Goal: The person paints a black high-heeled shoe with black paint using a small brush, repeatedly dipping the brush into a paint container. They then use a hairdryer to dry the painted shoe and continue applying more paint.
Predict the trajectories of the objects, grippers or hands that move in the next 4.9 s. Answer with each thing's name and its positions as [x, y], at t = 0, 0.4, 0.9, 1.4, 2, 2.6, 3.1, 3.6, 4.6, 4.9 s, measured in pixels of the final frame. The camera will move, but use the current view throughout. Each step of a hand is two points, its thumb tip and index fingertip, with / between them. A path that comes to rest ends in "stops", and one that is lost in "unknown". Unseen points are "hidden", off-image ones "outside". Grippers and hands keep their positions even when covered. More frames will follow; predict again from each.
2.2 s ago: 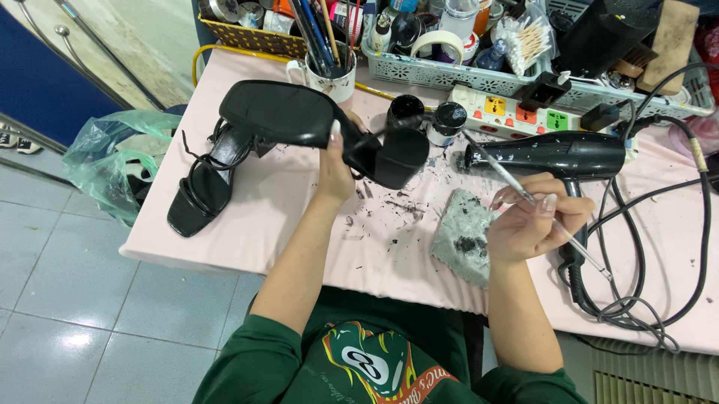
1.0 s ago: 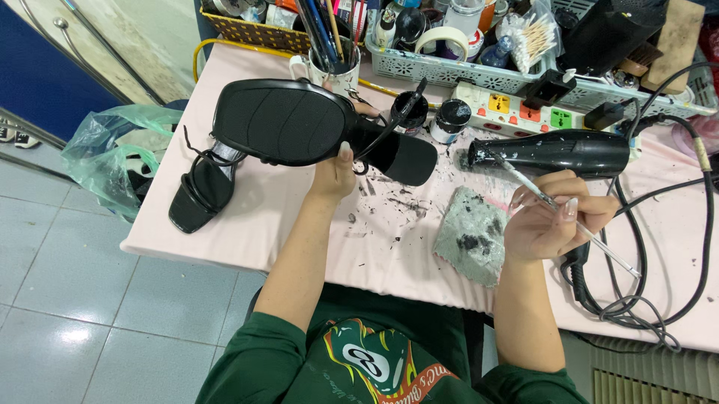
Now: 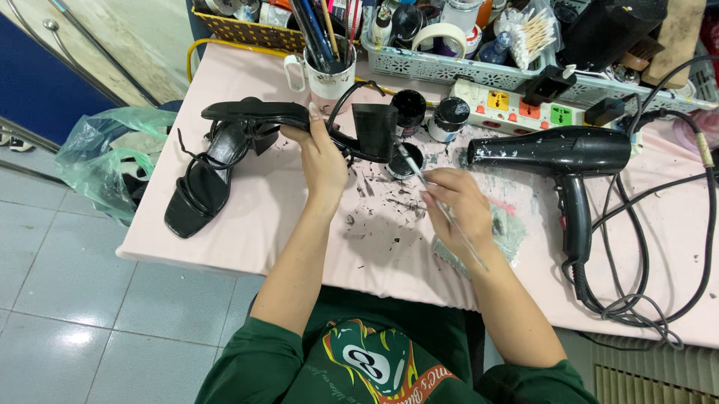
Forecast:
black high-heeled sandal: [309, 119] [309, 118] [327, 122] [335, 122] [339, 124] [335, 121] [338, 123] [324, 120] stops
thin silver paintbrush: [443, 209] [435, 193] [461, 224] [470, 231] [481, 212] [483, 228] [451, 219] stops
black hairdryer: [559, 153] [559, 153] [559, 153] [559, 153] [559, 153] [559, 153] [559, 153] [560, 146] [531, 148] [528, 156]
left hand: [311, 114]/[293, 116] [312, 108]/[310, 115] [310, 113]/[333, 107] [309, 112]/[329, 96] [313, 114]/[339, 103] [304, 113]/[328, 98] [313, 112]/[338, 100] [330, 114]/[305, 113] [340, 117]/[311, 118] [342, 118]/[308, 116]
right hand: [425, 192]/[438, 191] [434, 188]/[440, 193] [461, 203]/[471, 218] [466, 205]/[470, 218] [473, 197]/[475, 202] [492, 204]/[490, 214] [464, 220]/[437, 205] [552, 196]/[590, 191] [530, 198]/[550, 198] [517, 196]/[542, 197]

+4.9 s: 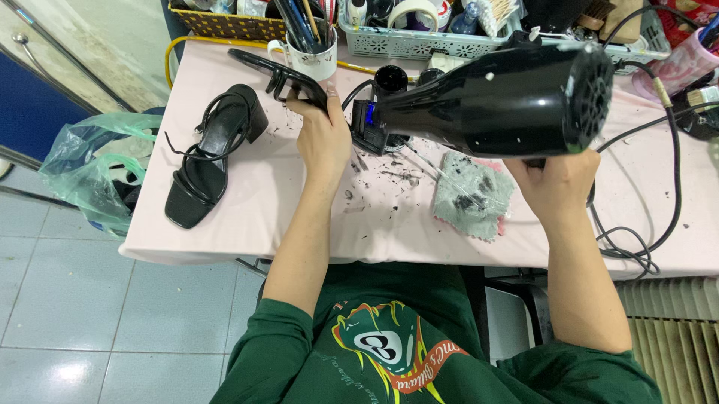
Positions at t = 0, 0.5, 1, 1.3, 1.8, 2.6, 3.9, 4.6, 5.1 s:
black high-heeled sandal: [315, 94] [314, 96] [312, 93] [311, 94] [328, 102] [331, 107] [335, 122] [300, 97] [297, 92]
black hairdryer: [508, 103] [528, 116] [540, 129] [559, 134] [590, 158] [567, 131] [548, 174] [564, 178] [550, 168]
left hand: [331, 93]/[297, 97] [329, 93]/[297, 94] [325, 92]/[295, 93] [316, 89]/[301, 91] [304, 84]/[329, 79] [334, 97]/[358, 108] [327, 87]/[373, 91] [284, 91]/[305, 78] [305, 90]/[287, 88]
right hand: [502, 144]/[524, 141] [508, 149]/[535, 131] [520, 154]/[550, 134] [530, 161]/[559, 146] [553, 170]/[570, 153] [525, 152]/[578, 133] [523, 164]/[566, 143] [583, 159]/[645, 138] [592, 160]/[653, 138]

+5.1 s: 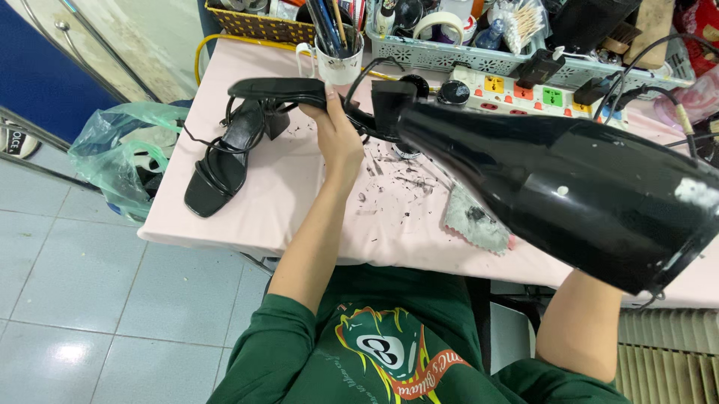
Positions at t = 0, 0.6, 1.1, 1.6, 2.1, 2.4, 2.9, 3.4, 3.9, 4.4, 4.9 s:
black high-heeled sandal: [320, 95] [350, 106] [366, 121] [362, 130] [349, 107] [321, 100] [325, 100] [339, 102] [349, 108] [326, 116] [313, 143]
black hairdryer: [567, 189] [604, 172] [582, 183] [578, 181] [587, 192] [571, 201] [560, 182] [589, 158] [608, 157] [564, 209] [605, 193]
left hand: [329, 94]/[311, 91] [331, 92]/[355, 84] [365, 108]/[404, 98] [365, 109]/[394, 103] [322, 99]/[358, 86] [327, 96]/[346, 98] [337, 95]/[310, 96] [357, 99]/[364, 101] [372, 117]/[374, 108] [336, 111]/[321, 100] [313, 138]/[313, 133]
right hand: [611, 183]/[676, 166] [577, 189]/[637, 171] [546, 192]/[575, 175] [539, 193]/[568, 171] [560, 202]/[588, 181] [587, 203]/[622, 175] [556, 192]/[579, 175] [548, 179]/[616, 166] [565, 182]/[619, 162] [561, 195]/[589, 177] [563, 197]/[611, 183]

